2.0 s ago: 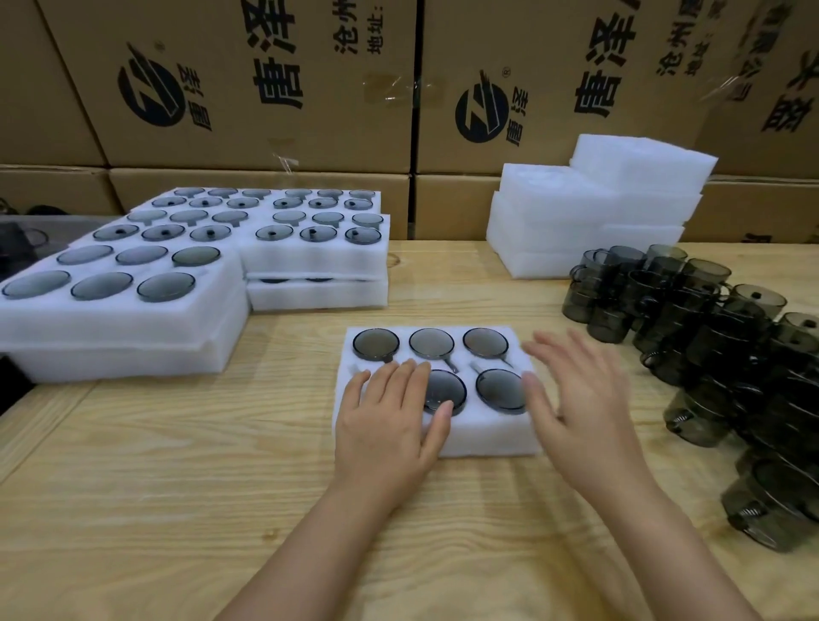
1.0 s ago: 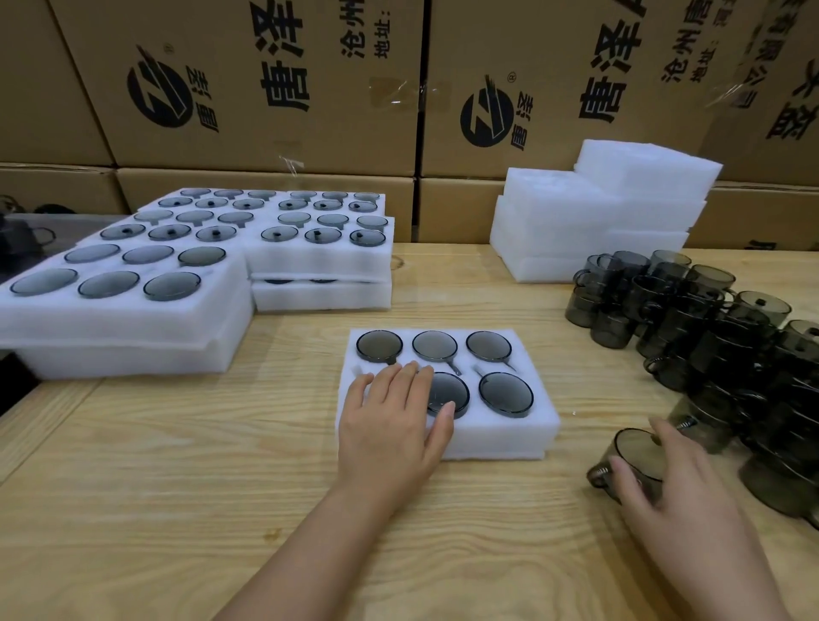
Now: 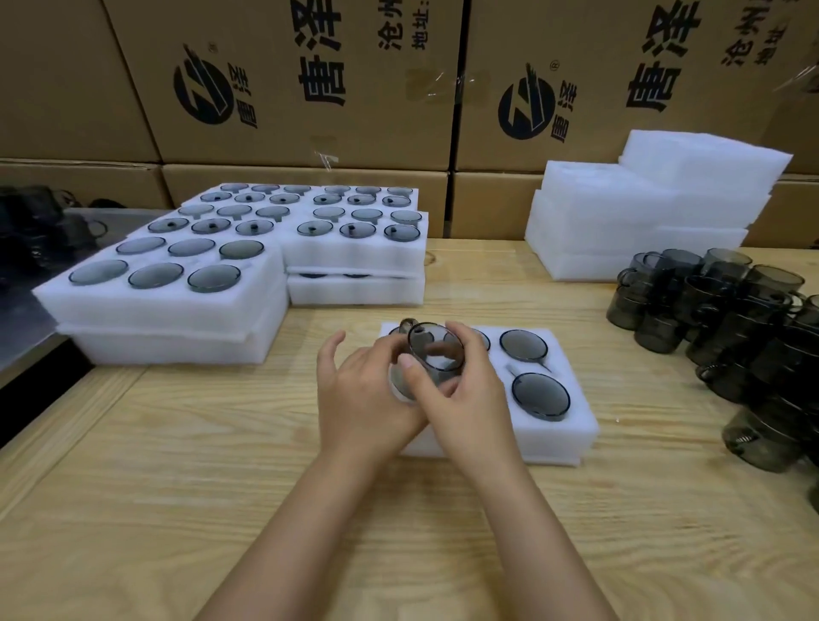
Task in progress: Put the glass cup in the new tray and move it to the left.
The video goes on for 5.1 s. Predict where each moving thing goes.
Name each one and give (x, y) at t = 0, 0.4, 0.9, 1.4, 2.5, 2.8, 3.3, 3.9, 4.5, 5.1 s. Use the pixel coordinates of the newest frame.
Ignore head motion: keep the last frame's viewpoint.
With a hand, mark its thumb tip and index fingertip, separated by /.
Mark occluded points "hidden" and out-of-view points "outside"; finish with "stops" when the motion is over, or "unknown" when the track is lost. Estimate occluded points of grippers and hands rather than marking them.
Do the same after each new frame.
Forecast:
white foam tray: (484, 394) (484, 394) (484, 394) (484, 394) (406, 345) (353, 326) stops
white foam tray: (600, 193) (600, 193) (600, 193) (600, 193) (600, 193) (600, 193) (600, 193) (590, 184) (591, 159) (529, 360)
smoky glass cup: (430, 359) (415, 368) (405, 382) (403, 390) (347, 340) (294, 320) stops
left hand: (442, 372)/(409, 344) (386, 378)/(378, 330) (390, 368)/(404, 348) (397, 392)/(417, 338) (424, 367)/(410, 343) (363, 345)/(361, 308) (470, 393)/(478, 361) (464, 400)/(470, 399) (463, 400)/(473, 388) (380, 372)/(395, 365)
right hand: (393, 361)/(433, 320) (379, 378)/(407, 345) (379, 391)/(422, 350) (377, 403)/(400, 344) (465, 372)/(501, 331) (457, 377)/(477, 341) (478, 368)/(467, 359) (575, 208)/(601, 168) (574, 195)/(594, 184) (635, 460)/(623, 440)

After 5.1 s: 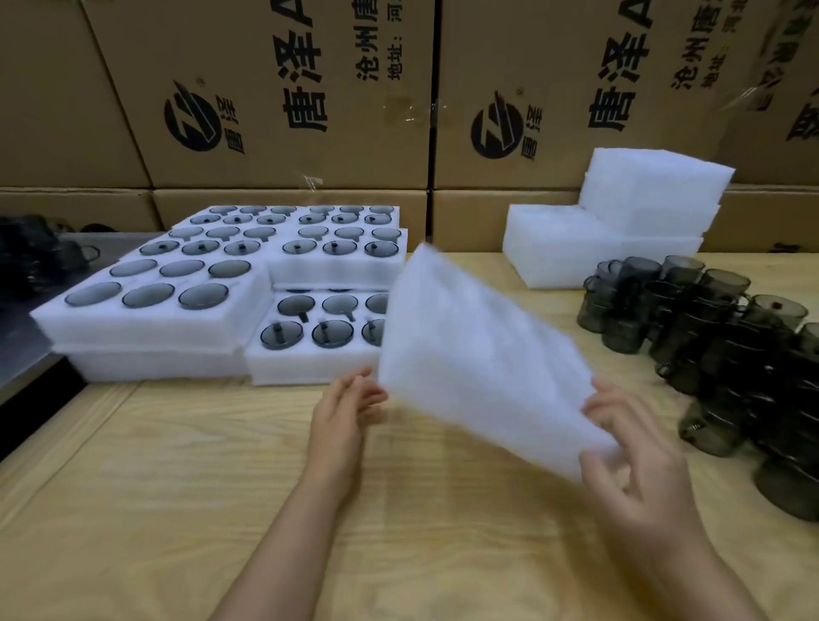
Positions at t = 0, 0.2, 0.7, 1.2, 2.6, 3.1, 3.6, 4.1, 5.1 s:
white foam tray: (493, 361) (475, 438) (484, 445) stops
smoky glass cup: (712, 425) (712, 425) (710, 428) (671, 419) (541, 388) stops
smoky glass cup: hidden hidden hidden hidden hidden hidden hidden (812, 398) (595, 374)
left hand: (361, 379)/(374, 372) (367, 376)/(362, 362) (400, 419)/(387, 362) (398, 415)/(389, 366) (400, 416)/(395, 369) stops
right hand: (584, 446)/(576, 430) (572, 494)/(562, 476) (691, 433)/(723, 406) (656, 442)/(663, 409) (522, 397)/(509, 359) (479, 378)/(485, 350) (728, 385)/(783, 369) (768, 406)/outside (570, 368)/(594, 383)

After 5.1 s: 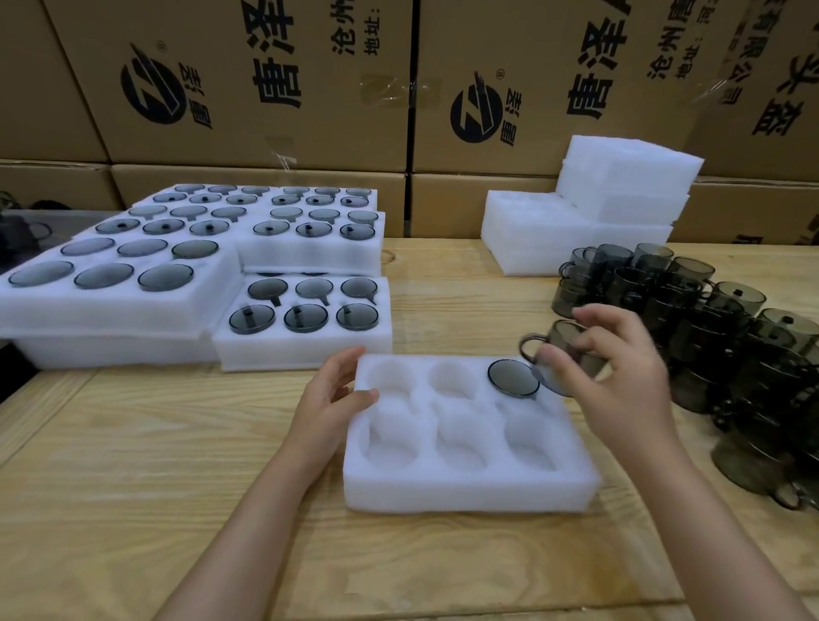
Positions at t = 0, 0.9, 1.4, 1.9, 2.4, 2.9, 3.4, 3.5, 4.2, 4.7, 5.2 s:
smoky glass cup: (567, 356) (471, 341) (455, 359) (453, 359) (447, 368) stops
smoky glass cup: hidden hidden hidden hidden hidden hidden (708, 341) (708, 341) (439, 333) (391, 358) (386, 365)
left hand: (377, 397)/(373, 351) (460, 352)/(459, 298) (470, 387)/(444, 360) (470, 384)/(441, 358) (443, 359)/(446, 333) (411, 353)/(413, 331) (322, 365)/(340, 362) (323, 365)/(343, 363) (391, 369)/(380, 320) (391, 382)/(373, 334) (369, 390)/(375, 348)
right hand: (543, 350)/(566, 365) (476, 341)/(479, 329) (467, 344)/(467, 346) (471, 337)/(461, 344) (458, 362)/(446, 339) (466, 357)/(459, 328) (681, 340)/(707, 335) (684, 340)/(703, 343) (416, 323)/(433, 323) (374, 348)/(375, 313) (363, 373)/(360, 337)

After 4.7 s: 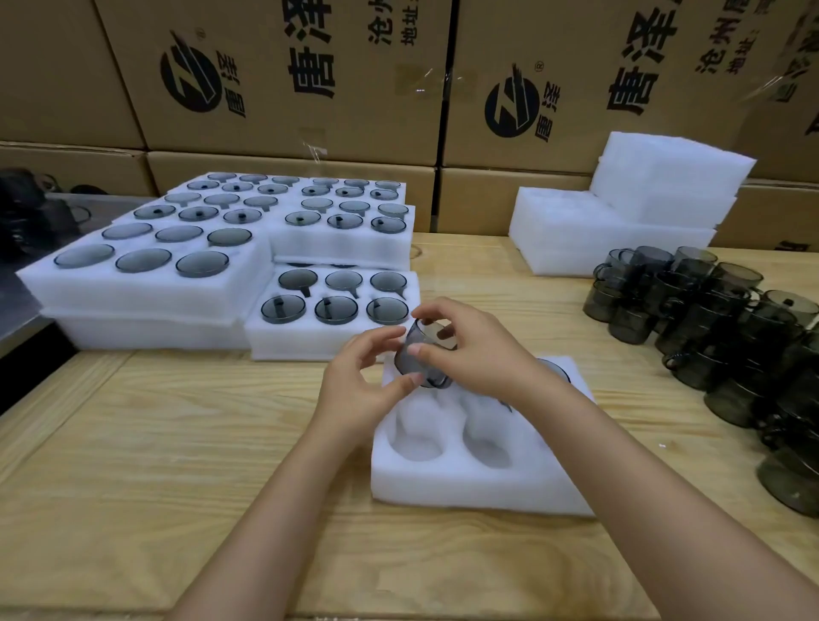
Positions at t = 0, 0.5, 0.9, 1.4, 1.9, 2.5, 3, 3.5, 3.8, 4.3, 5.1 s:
smoky glass cup: (424, 355) (418, 362) (420, 367) (416, 366) (419, 369) stops
smoky glass cup: hidden hidden hidden hidden hidden hidden (715, 310) (717, 314) (628, 350) (594, 394) (562, 432)
left hand: (423, 379)/(408, 329) (402, 386)/(408, 344) (399, 392)/(410, 343) (394, 388)/(403, 334) (376, 350)/(389, 329) (400, 371)/(407, 346) (400, 372)/(404, 346) (400, 371)/(405, 348) (402, 370)/(406, 346) (579, 403)/(607, 350) (532, 401)/(563, 385)
right hand: (408, 343)/(409, 308) (396, 368)/(393, 332) (400, 375)/(389, 339) (391, 371)/(382, 351) (369, 362)/(380, 329) (624, 332)/(640, 311) (687, 322)/(718, 294) (689, 310)/(707, 327) (620, 350)/(625, 354) (570, 402)/(608, 372) (553, 416)/(549, 401)

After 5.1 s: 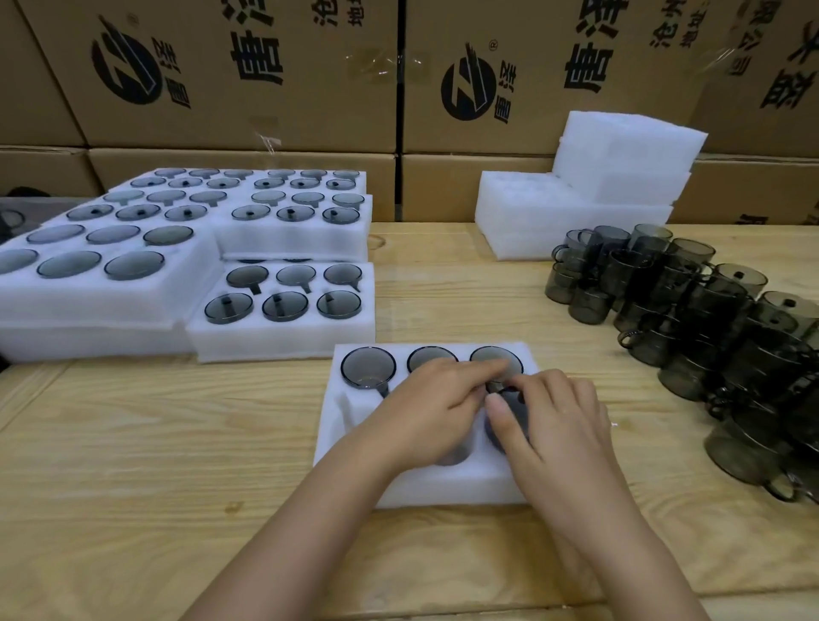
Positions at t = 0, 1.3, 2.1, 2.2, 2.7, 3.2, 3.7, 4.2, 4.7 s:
smoky glass cup: (649, 344) (653, 339) (573, 358) (574, 359) (503, 349) (477, 391) (440, 416) hidden hidden
left hand: (476, 388)/(510, 370) (430, 372)/(458, 337) (431, 375)/(459, 338) (429, 374)/(458, 337) (516, 411)/(471, 298) (428, 360)/(454, 315) (411, 337)/(429, 313) (384, 313)/(395, 283) (368, 316)/(385, 284)
right hand: (490, 403)/(497, 387) (655, 341)/(662, 318) (562, 363)/(566, 328) (569, 361)/(567, 326) (469, 347)/(490, 297) (455, 387)/(458, 343) (394, 437)/(411, 374) (350, 405)/(364, 346) (354, 406)/(368, 352)

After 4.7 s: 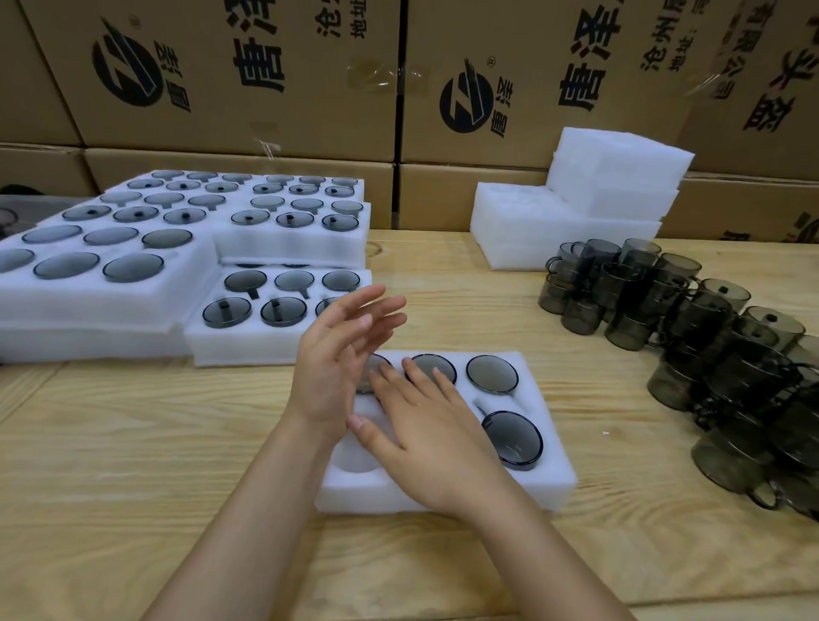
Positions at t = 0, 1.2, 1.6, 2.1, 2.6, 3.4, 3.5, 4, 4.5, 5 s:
smoky glass cup: (749, 375) (755, 372) (626, 341) (424, 356) (405, 359) (380, 394) (381, 400) (355, 414) stops
left hand: (370, 324)/(387, 292) (355, 384)/(371, 359) (360, 389)/(372, 358) (376, 382)/(369, 317) (408, 398)/(394, 331) (408, 440)/(399, 332) (409, 453)/(400, 352) (342, 432)/(373, 362) (342, 393)/(368, 365) (347, 403)/(368, 369)
right hand: (353, 412)/(367, 359) (730, 387)/(764, 388) (622, 341)/(625, 340) (420, 375)/(426, 379) (404, 385)/(430, 323) (378, 423)/(375, 342) (371, 420)/(367, 347) (339, 441)/(335, 376) (340, 437)/(339, 385) (347, 432)/(343, 378)

